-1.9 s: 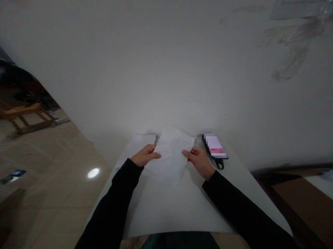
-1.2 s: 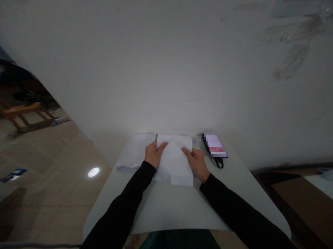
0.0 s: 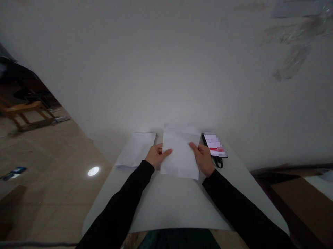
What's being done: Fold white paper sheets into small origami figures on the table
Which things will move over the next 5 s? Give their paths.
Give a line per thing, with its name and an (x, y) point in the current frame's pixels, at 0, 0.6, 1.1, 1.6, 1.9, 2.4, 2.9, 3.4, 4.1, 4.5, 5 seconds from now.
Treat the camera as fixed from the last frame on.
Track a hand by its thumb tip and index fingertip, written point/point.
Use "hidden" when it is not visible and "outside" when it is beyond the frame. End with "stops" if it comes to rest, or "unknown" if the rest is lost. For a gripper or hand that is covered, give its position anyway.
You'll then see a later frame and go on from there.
white paper sheet: (181, 151) (181, 143) (180, 144) (173, 141) (167, 160) (176, 158) (186, 163) (186, 167) (191, 170) stops
left hand: (172, 149)/(170, 145) (176, 153)/(173, 154) (171, 149)/(170, 145) (164, 144)/(158, 133) (161, 152)/(161, 147) (173, 149)/(177, 152) (183, 162)/(176, 163) (182, 153)/(178, 149) (182, 152)/(181, 154) stops
right hand: (190, 144)/(189, 151) (199, 140)/(199, 131) (188, 153)/(185, 150) (189, 152)/(185, 153) (184, 165)/(182, 165) (187, 149)/(186, 151) (189, 146)/(190, 148) stops

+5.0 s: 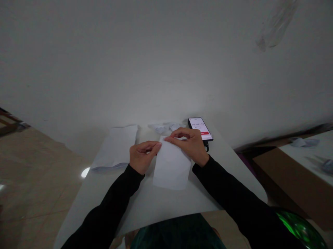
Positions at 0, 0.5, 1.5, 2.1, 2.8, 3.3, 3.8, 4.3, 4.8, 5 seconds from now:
white paper sheet: (172, 163) (169, 157) (175, 135) (175, 135) (174, 137) (164, 153) (167, 156) (167, 159) (165, 145) (163, 146)
left hand: (160, 145)/(161, 145) (156, 141)/(156, 141) (161, 145)/(156, 140) (158, 144)/(155, 142) (161, 143)/(159, 139) (156, 147)/(154, 140) (157, 148)/(155, 142) (167, 151)/(164, 156) (155, 140)/(154, 150) (154, 140)/(154, 150)
right hand: (166, 139)/(170, 140) (167, 138)/(168, 129) (185, 122)/(187, 123) (185, 122)/(187, 124) (182, 123)/(184, 125) (170, 143)/(170, 142) (168, 141)/(172, 145) (166, 143)/(170, 145) (171, 131)/(172, 142) (175, 129)/(174, 138)

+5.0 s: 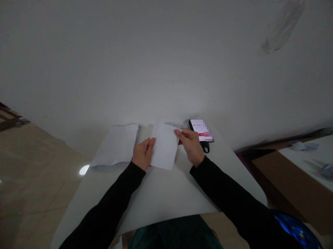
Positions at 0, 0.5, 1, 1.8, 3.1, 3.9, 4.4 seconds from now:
white paper sheet: (164, 146) (160, 142) (160, 137) (154, 141) (157, 140) (161, 132) (161, 136)
left hand: (155, 140)/(155, 149) (148, 138)/(148, 149) (160, 143)/(157, 142) (150, 138)/(149, 145) (149, 137)/(149, 135) (156, 152)/(160, 141) (160, 145)/(159, 143)
right hand: (176, 129)/(175, 138) (173, 132)/(169, 139) (170, 135)/(170, 143) (171, 135)/(167, 132) (168, 145)/(164, 142) (173, 135)/(171, 139) (171, 136)/(172, 139)

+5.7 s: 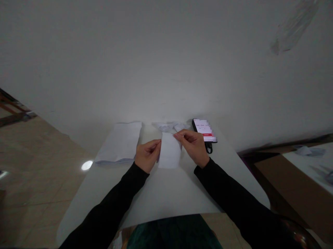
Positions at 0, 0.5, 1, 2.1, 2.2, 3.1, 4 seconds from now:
left hand: (163, 144)/(166, 141) (160, 144)/(162, 140) (160, 143)/(160, 143) (159, 146)/(161, 147) (159, 146)/(161, 147) (155, 141)/(155, 141) (164, 142)/(163, 139)
right hand: (175, 136)/(175, 140) (175, 138)/(177, 143) (175, 140)/(176, 145) (175, 143)/(177, 150) (174, 143)/(178, 150) (172, 138)/(173, 141) (176, 136)/(173, 138)

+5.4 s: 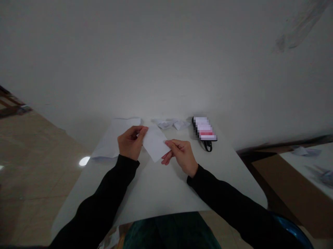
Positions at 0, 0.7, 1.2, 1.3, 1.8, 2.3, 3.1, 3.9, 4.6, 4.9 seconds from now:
white paper sheet: (155, 143) (163, 146) (163, 138) (163, 135) (163, 131) (165, 132) (172, 150) (162, 179) (159, 175) (159, 175)
left hand: (147, 129)/(146, 130) (156, 137)/(158, 140) (163, 139)/(152, 126) (161, 138)/(147, 125) (166, 145)/(162, 133) (165, 144)/(161, 135) (155, 146)/(153, 149) (158, 202)/(159, 195) (157, 194)/(159, 197) (156, 195)/(156, 199)
right hand: (166, 141)/(164, 150) (157, 159)/(157, 153) (174, 136)/(175, 139) (174, 136)/(176, 138) (170, 140)/(172, 143) (170, 141)/(172, 145) (179, 160)/(171, 161) (178, 197)/(172, 195) (174, 182)/(176, 186) (173, 180)/(178, 184)

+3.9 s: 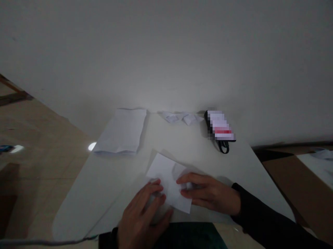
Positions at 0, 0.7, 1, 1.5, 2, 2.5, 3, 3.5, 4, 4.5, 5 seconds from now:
white paper sheet: (170, 181) (166, 176) (166, 175) (166, 174) (167, 175) (168, 174) (169, 174) (168, 174) (172, 178) stops
left hand: (165, 207)/(166, 199) (165, 198)/(167, 201) (163, 198)/(163, 203) (163, 197)/(169, 191) (161, 194)/(172, 186) (167, 190)/(174, 180) (166, 192)/(175, 181) (167, 193)/(177, 182) (171, 197)/(178, 185) stops
right hand: (189, 204)/(182, 200) (185, 187)/(187, 191) (182, 183)/(189, 188) (181, 176)/(186, 184) (179, 176)/(186, 183) (178, 175)/(186, 183) (177, 175)/(185, 184) (177, 172)/(184, 182) (182, 201)/(175, 197) (181, 204)/(175, 200) (180, 204)/(175, 202)

